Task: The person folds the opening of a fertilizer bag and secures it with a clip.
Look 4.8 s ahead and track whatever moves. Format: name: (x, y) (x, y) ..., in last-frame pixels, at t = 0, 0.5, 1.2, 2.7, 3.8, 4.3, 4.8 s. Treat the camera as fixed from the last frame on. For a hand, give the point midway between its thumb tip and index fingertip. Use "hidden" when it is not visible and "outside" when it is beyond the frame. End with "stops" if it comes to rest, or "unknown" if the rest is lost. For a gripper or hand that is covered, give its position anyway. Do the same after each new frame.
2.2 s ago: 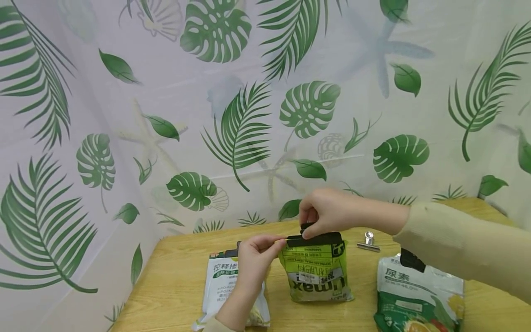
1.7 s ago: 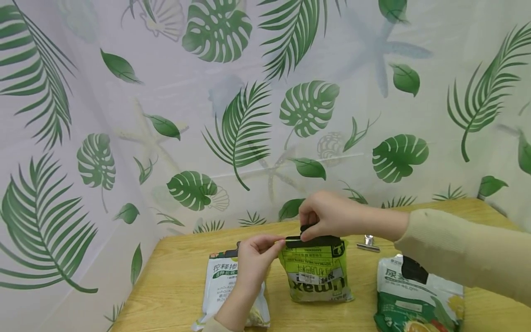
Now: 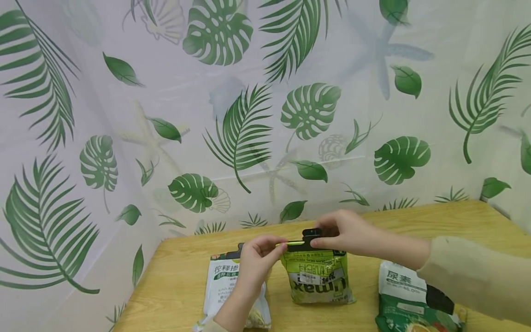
left hand: (294, 237) (293, 236) (293, 236) (304, 251) (305, 253) stops
right hand: (315, 238) (323, 238) (331, 238) (347, 248) (342, 242) (343, 249) (343, 253)

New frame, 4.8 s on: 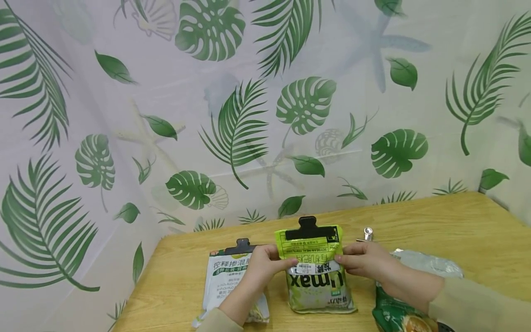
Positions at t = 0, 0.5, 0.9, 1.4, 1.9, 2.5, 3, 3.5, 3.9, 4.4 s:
black clip: (309, 229) (310, 232) (309, 235) stops
left hand: (302, 251) (299, 257) (296, 255) (298, 256) (295, 256) (296, 261) (289, 252) (304, 247) (321, 246) (337, 245)
right hand: (341, 247) (337, 255) (339, 258) (339, 260) (339, 257) (340, 258) (346, 256) (358, 251) (374, 247) (398, 249)

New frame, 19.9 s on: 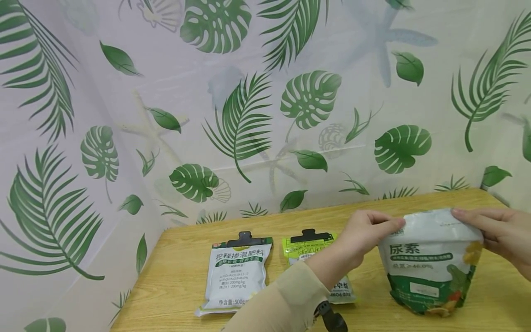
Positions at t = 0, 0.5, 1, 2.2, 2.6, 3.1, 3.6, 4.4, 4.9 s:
green and white urea fertilizer bag: (430, 263) (430, 262) (431, 264) (430, 273) stops
left hand: (400, 219) (396, 218) (398, 223) (401, 234) (402, 235) (405, 234) (403, 238) (399, 241) (398, 241)

